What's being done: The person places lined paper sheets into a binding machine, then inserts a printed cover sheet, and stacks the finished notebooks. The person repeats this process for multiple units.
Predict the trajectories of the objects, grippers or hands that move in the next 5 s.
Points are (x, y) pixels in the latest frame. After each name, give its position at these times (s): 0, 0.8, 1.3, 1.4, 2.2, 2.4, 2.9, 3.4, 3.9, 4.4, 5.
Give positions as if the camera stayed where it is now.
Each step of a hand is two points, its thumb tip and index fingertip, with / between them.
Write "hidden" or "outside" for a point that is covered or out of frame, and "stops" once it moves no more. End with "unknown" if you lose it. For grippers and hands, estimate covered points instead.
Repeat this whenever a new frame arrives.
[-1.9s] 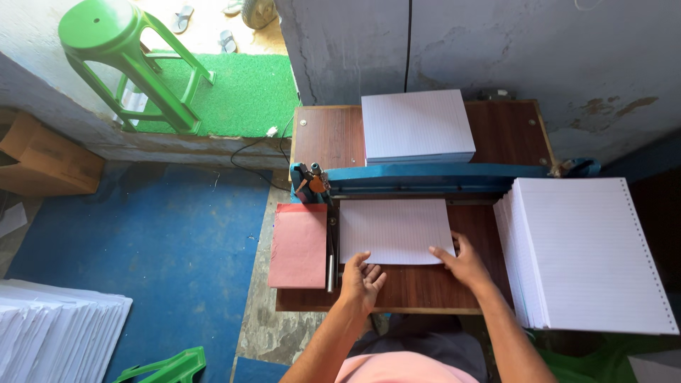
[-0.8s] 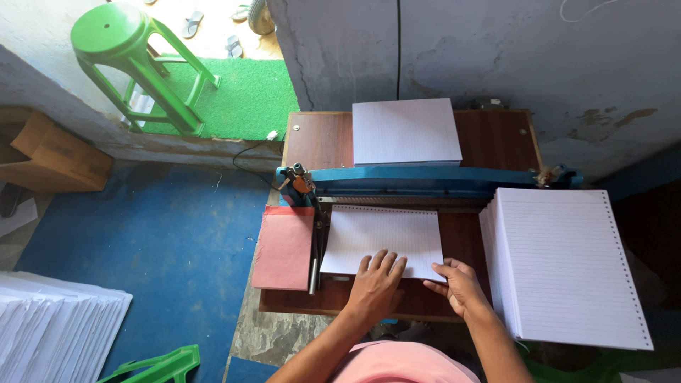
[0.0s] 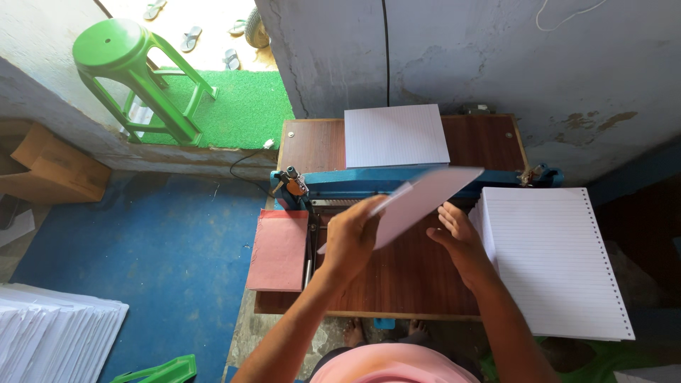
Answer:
bunch of lined paper sheets: (410, 206) (531, 250) (616, 296) (621, 293) (595, 259) (604, 253) (594, 246) (577, 211) stops
bunch of lined paper sheets: (396, 135) (396, 135) (396, 135) (396, 135) (396, 135) (396, 135) (396, 135) (396, 135) (397, 118) (399, 116) (402, 115)
left hand: (378, 217)/(386, 200) (488, 228)/(484, 226) (573, 264)/(563, 266) (581, 261)/(569, 264) (563, 230)/(540, 218) (575, 235)/(537, 217) (584, 224)/(530, 207) (456, 98)/(451, 96) (409, 103)/(410, 105) stops
right hand: (430, 229)/(443, 204) (594, 272)/(586, 264) outside/(678, 307) outside (659, 267)/(655, 273) outside/(650, 259) (672, 241)/(645, 251) (594, 92)/(577, 98) (459, 81)/(470, 99) (455, 82)/(465, 100) (465, 84)/(469, 95)

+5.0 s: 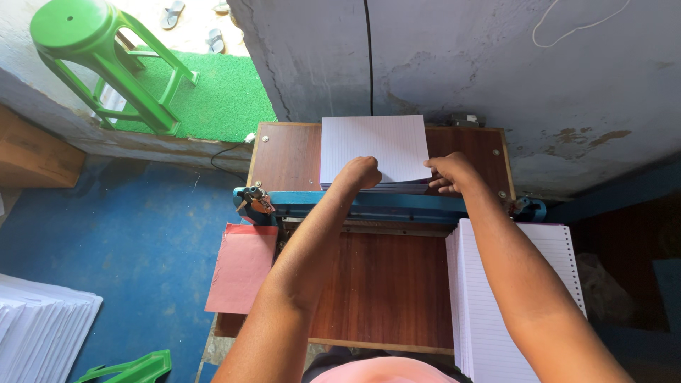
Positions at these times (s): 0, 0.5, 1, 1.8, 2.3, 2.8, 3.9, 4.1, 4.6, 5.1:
bunch of lined paper sheets: (375, 149) (377, 149) (375, 149) (376, 148) (376, 144) (377, 136) (369, 136) (368, 137) (371, 138) (378, 119)
left hand: (369, 177)/(373, 174) (371, 175)/(375, 174) (366, 175)/(370, 174) (369, 172)/(372, 171) (364, 161)/(369, 160) (344, 133)/(344, 127) (340, 160)/(341, 160) (337, 162)/(338, 163) (335, 160)/(336, 164) (332, 132)/(340, 128)
right hand: (425, 163)/(431, 169) (423, 161)/(432, 173) (420, 175)/(422, 169) (426, 167)/(428, 164) (418, 150)/(415, 156) (421, 142)/(417, 146) (407, 145)/(416, 128) (400, 143)/(411, 126) (396, 133)/(396, 135) (411, 128)/(410, 127)

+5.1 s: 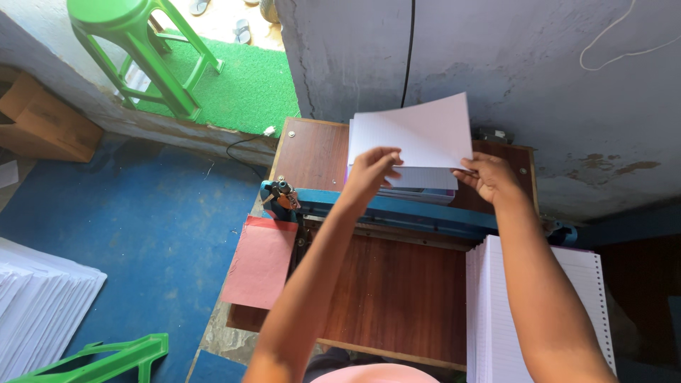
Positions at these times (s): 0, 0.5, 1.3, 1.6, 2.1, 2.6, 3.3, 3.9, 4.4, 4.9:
bunch of lined paper sheets: (412, 135) (416, 166) (348, 320) (355, 299) (357, 296) (356, 298) (380, 299) (383, 304) (361, 307) (350, 306)
left hand: (395, 156)/(400, 152) (361, 222)/(369, 212) (304, 346)/(309, 354) (316, 324)/(320, 331) (322, 314)/(328, 318) (326, 325)/(328, 322) (354, 330)/(349, 323) (357, 338)/(356, 329) (336, 341)/(336, 332) (322, 339)/(325, 332)
right hand: (462, 157)/(459, 155) (483, 219)/(477, 212) (398, 364)/(392, 356) (401, 340)/(401, 332) (407, 330)/(414, 317) (405, 334)/(412, 321) (426, 333)/(434, 315) (426, 340)/(438, 320) (404, 340)/(418, 324) (396, 335)/(400, 327)

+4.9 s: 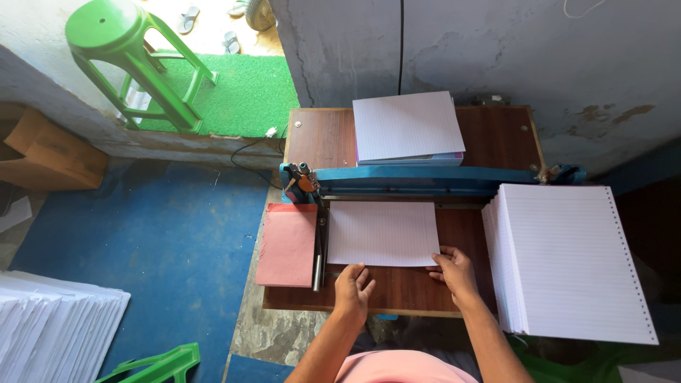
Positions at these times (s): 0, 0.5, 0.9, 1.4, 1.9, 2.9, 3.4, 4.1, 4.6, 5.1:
bunch of lined paper sheets: (383, 233) (379, 237) (380, 230) (388, 207) (468, 230) (493, 275) (487, 275) (489, 283) (491, 298) (491, 298)
bunch of lined paper sheets: (408, 126) (408, 126) (408, 126) (408, 126) (408, 126) (408, 126) (408, 126) (408, 126) (408, 126) (371, 170)
left hand: (359, 266)/(360, 264) (385, 286)/(382, 258) (372, 253)/(383, 239) (352, 213)/(359, 206) (423, 218)/(428, 215) (451, 258)/(429, 224) (453, 269)/(422, 236) (461, 268)/(430, 239) (373, 175)/(378, 168) (369, 196)/(371, 197)
right hand: (435, 254)/(437, 249) (429, 265)/(428, 263) (431, 245)/(425, 247) (432, 230)/(428, 221) (512, 257)/(509, 245) (533, 290)/(546, 281) (525, 280)/(544, 280) (534, 266)/(549, 268) (442, 167)/(441, 165) (413, 174)/(418, 191)

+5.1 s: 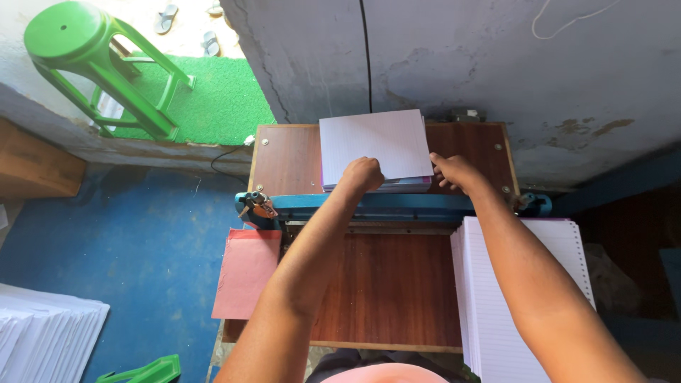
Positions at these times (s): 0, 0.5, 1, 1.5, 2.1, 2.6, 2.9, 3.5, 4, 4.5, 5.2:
bunch of lined paper sheets: (375, 146) (372, 160) (368, 167) (372, 149) (340, 230) (345, 283) (353, 275) (350, 266) (343, 265) stops
left hand: (373, 175)/(375, 177) (370, 186)/(372, 186) (361, 169)/(359, 157) (353, 194)/(363, 193) (308, 258)/(314, 253) (315, 307)/(317, 314) (327, 292)/(330, 298) (328, 277)/(333, 279) stops
right hand: (424, 149)/(429, 170) (417, 162)/(420, 167) (416, 170)/(415, 170) (436, 161)/(435, 158) (414, 251)/(411, 247) (405, 309)/(402, 304) (407, 297)/(408, 294) (403, 277)/(406, 268) (396, 277)/(400, 268) stops

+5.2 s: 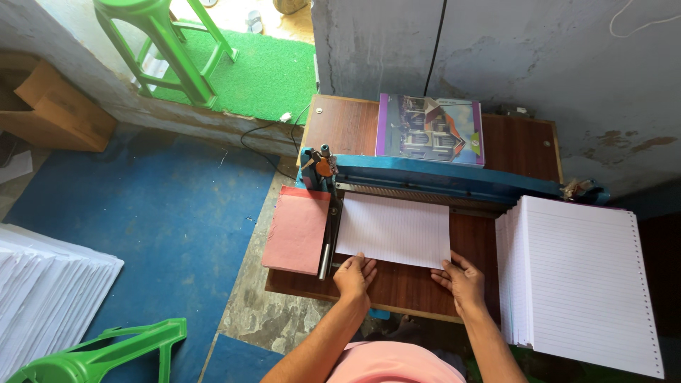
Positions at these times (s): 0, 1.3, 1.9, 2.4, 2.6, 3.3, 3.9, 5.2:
bunch of lined paper sheets: (395, 230) (408, 233) (409, 232) (397, 228) stops
left hand: (360, 253)/(365, 255) (371, 258)/(378, 260) (372, 260)/(379, 263) (362, 255)/(368, 257) (362, 255)/(368, 256) (365, 252)/(366, 254) (359, 253)/(363, 253) (357, 258)/(362, 258)
right hand: (444, 260)/(446, 250) (458, 269)/(461, 259) (459, 267)/(462, 257) (447, 260)/(450, 251) (448, 260)/(451, 251) (446, 259)/(448, 250) (431, 267)/(446, 247) (432, 271)/(446, 250)

